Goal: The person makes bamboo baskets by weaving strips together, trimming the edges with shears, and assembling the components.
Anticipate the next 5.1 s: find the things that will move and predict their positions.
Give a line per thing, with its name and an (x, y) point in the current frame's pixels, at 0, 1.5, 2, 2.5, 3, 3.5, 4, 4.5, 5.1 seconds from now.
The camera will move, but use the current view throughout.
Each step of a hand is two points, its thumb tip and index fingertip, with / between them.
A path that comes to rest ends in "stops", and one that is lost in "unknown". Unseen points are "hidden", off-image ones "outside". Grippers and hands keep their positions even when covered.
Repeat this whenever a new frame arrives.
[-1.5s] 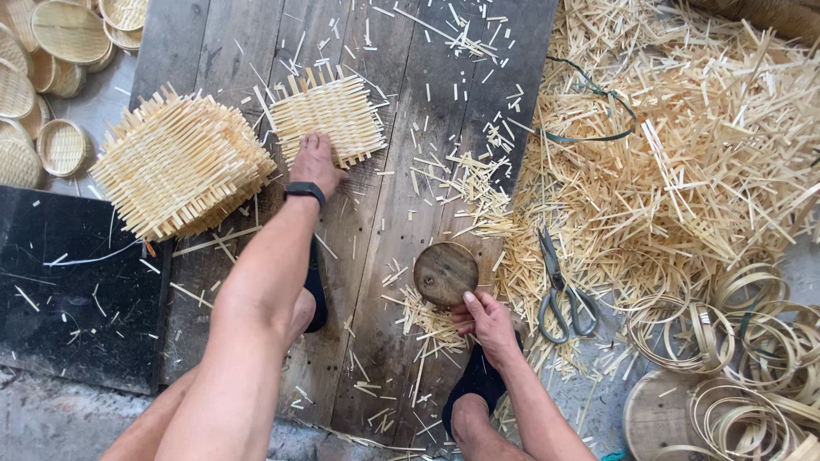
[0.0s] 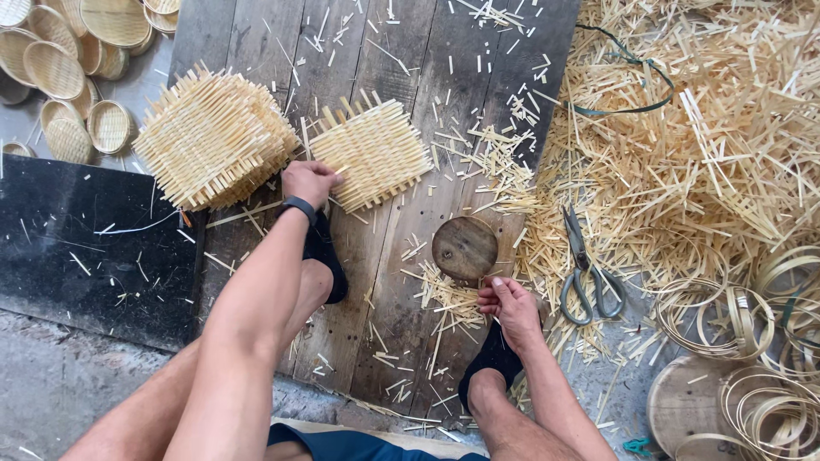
square woven bamboo mat: (372, 154) (470, 246) (475, 243) (482, 253) stops
thin bamboo ring: hidden hidden hidden hidden (567, 335) (528, 416) (511, 295) (507, 315) (499, 287)
left hand: (339, 178)/(331, 174) (438, 245)/(429, 221) (444, 243)/(428, 218) (437, 209)/(430, 200) (548, 282)/(551, 291) (512, 260)/(500, 326) (455, 228)/(474, 252) (502, 258)/(486, 272) (479, 231)/(469, 252)
right hand: (498, 281)/(487, 282) (504, 258)/(512, 251) (548, 253)/(556, 248) (643, 288)/(640, 291) (589, 325)/(617, 290) (534, 339)/(536, 347) (597, 303)/(562, 299) (555, 281)/(554, 316) (565, 274)/(547, 302)

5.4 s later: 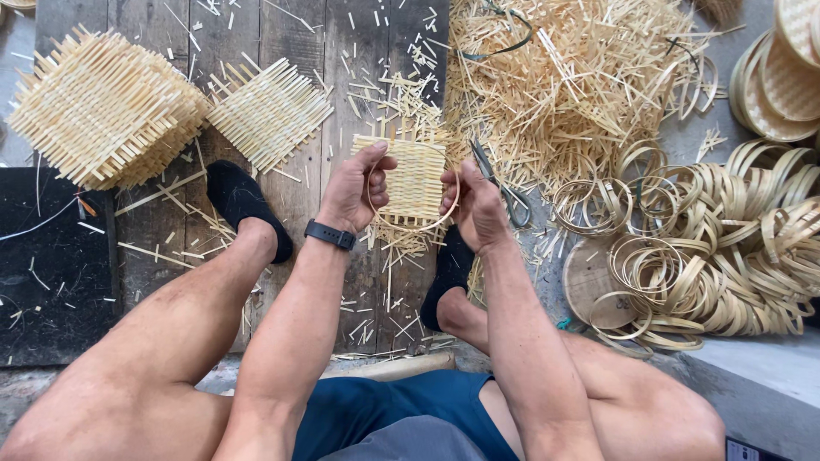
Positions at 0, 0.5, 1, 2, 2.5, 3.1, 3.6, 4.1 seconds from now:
square woven bamboo mat: (407, 179) (407, 179) (407, 179) (407, 179) (398, 158) (400, 169) (403, 177) hidden
thin bamboo ring: (414, 187) (396, 191) (396, 184) (393, 189) (393, 182) (395, 188) (398, 191) (395, 170)
left hand: (380, 146)/(387, 164) (367, 182)/(363, 175) (364, 176)/(359, 175) (362, 184)/(357, 178) (383, 149)/(383, 142) (405, 156)/(395, 163) (403, 168)/(402, 162) (398, 219)/(421, 207)
right hand: (460, 169)/(446, 183) (426, 186)/(432, 182) (426, 183)/(431, 180) (422, 188)/(426, 185) (403, 194)/(402, 215) (424, 183)/(423, 195) (447, 168)/(441, 180) (525, 212)/(524, 213)

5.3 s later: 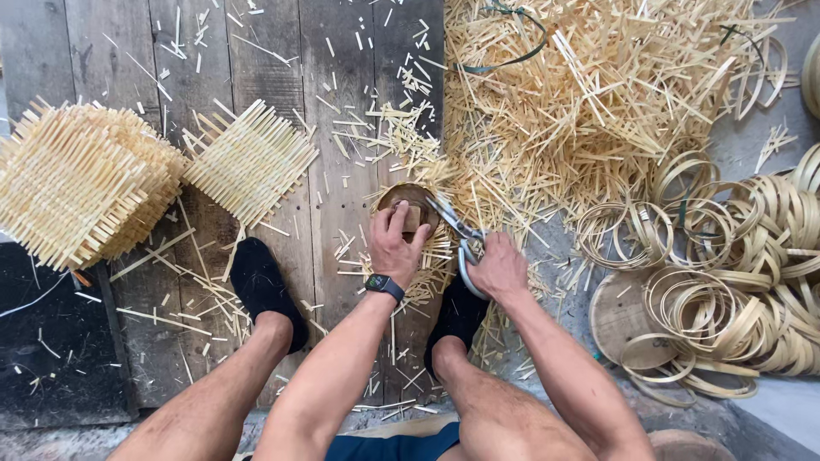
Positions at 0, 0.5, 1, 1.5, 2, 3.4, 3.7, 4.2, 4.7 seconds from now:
thin bamboo ring: (407, 214) (414, 215) (416, 219) (422, 223) (420, 221) (420, 222) (420, 223) (417, 227) (416, 230)
round wooden mold with handle: (407, 214) (414, 215) (416, 219) (422, 223) (420, 221) (420, 222) (420, 224) (417, 227) (417, 231)
metal shears: (466, 238) (474, 221) (483, 223) (489, 225) (485, 226) (472, 219) (490, 220) (483, 227) (490, 224)
left hand: (426, 227)/(404, 203) (421, 232)/(413, 203) (417, 237)/(417, 207) (426, 237)/(413, 205) (432, 236)/(417, 204) (430, 238)/(416, 208) (425, 244)/(419, 210) (428, 247)/(426, 213) (421, 251)/(434, 223)
right hand: (466, 254)/(489, 245) (486, 231)/(506, 226) (501, 228)/(512, 226) (507, 232)/(519, 231) (505, 235)/(515, 229) (480, 238)/(502, 219) (516, 233)/(525, 235) (499, 246)/(516, 229) (514, 232)/(524, 233)

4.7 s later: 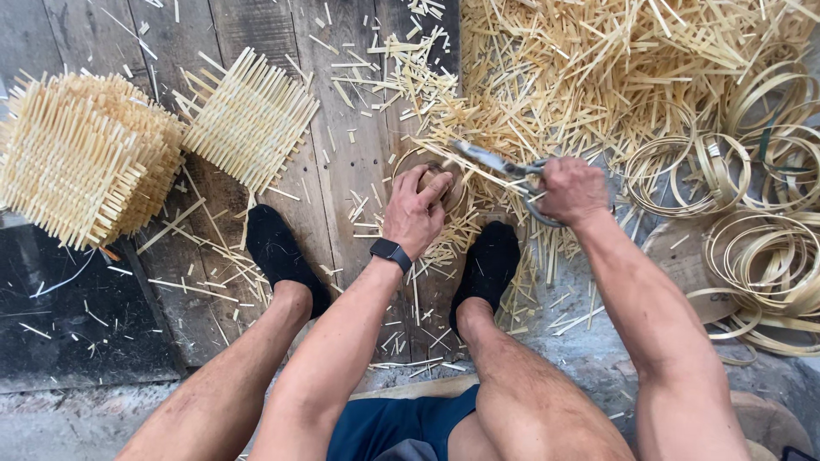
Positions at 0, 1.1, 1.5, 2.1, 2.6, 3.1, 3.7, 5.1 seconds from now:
thin bamboo ring: (428, 183) (430, 195) (428, 206) (408, 211) (410, 211) (424, 196) (418, 204) (389, 209)
round wooden mold with handle: (429, 184) (429, 198) (425, 221) (396, 218) (402, 220) (424, 196) (420, 203) (438, 218)
metal shears: (515, 170) (552, 147) stops
left hand: (435, 207)/(448, 175) (426, 173)/(420, 159) (404, 202)/(411, 188) (365, 190)/(379, 174) (366, 193)/(377, 177) (393, 207)/(398, 195) (395, 212)/(397, 196) (373, 176)/(377, 180)
right hand: (543, 177)/(555, 178) (460, 206)/(465, 195) (455, 218)/(456, 207) (432, 243)/(439, 226) (445, 232)/(449, 222) (450, 213)/(452, 213) (446, 209)/(462, 201) (456, 213)/(444, 229)

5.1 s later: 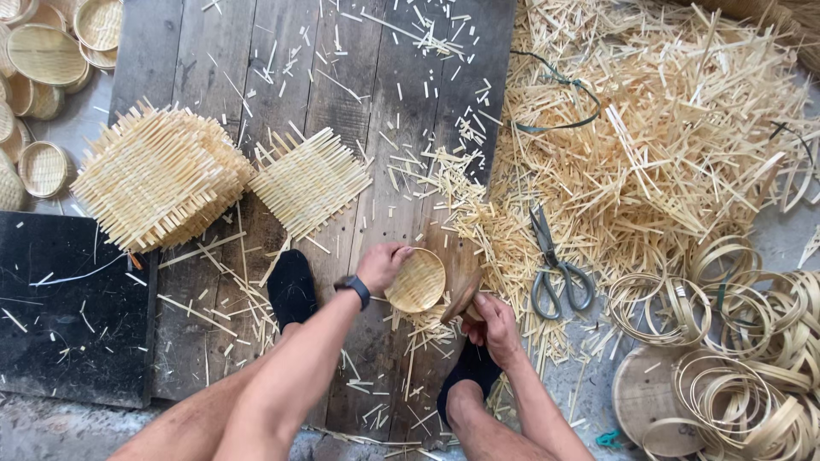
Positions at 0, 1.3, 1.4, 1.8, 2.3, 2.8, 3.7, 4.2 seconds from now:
square woven bamboo mat: (311, 182) (320, 171) (329, 166) (439, 268) (442, 264) (442, 261) (464, 252) (464, 252)
thin bamboo ring: hidden hidden hidden hidden hidden hidden (689, 298) (580, 370)
round wooden mold with handle: (464, 297) (428, 266) (426, 268) hidden hidden hidden hidden hidden
left hand: (410, 249)/(410, 253) (300, 192)/(285, 196) (305, 189)/(294, 187) (399, 256)/(391, 244) (400, 257)/(382, 240) (423, 299)/(414, 285) (466, 355)/(448, 369) (518, 298)/(526, 292)
right hand: (481, 296)/(465, 308) (456, 285)/(450, 292) (464, 281)/(458, 282) (462, 274)/(471, 254) (465, 268)/(483, 249) (466, 265)/(487, 248) (638, 275)/(639, 275) (662, 401)/(682, 349)

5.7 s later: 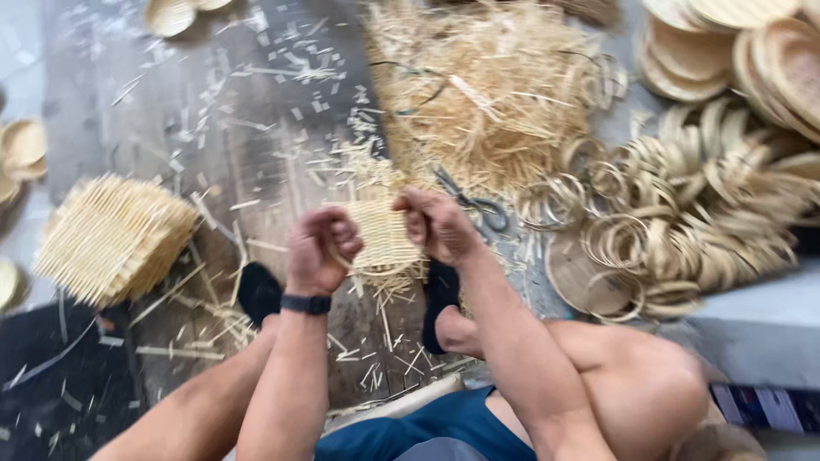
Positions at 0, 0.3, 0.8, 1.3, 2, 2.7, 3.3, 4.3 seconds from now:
square woven bamboo mat: (381, 234) (381, 234) (381, 234) (381, 234) (381, 234) (381, 234) (366, 227) (364, 241)
thin bamboo ring: (375, 241) (373, 249) (373, 247) (360, 236) (359, 238) (359, 242) (357, 236) (361, 244)
left hand: (323, 208)/(334, 214) (344, 211)/(341, 225) (342, 209)/(341, 227) (332, 234)/(327, 228) (332, 246)/(325, 242) (332, 241)/(326, 240) (355, 210)/(354, 202) (359, 216)/(356, 215)
right hand: (411, 187)/(397, 205) (393, 201)/(399, 226) (392, 200)/(396, 226) (386, 226)/(390, 221) (383, 227)/(384, 220) (383, 230)/(384, 225) (366, 255)/(369, 275) (391, 203)/(398, 205)

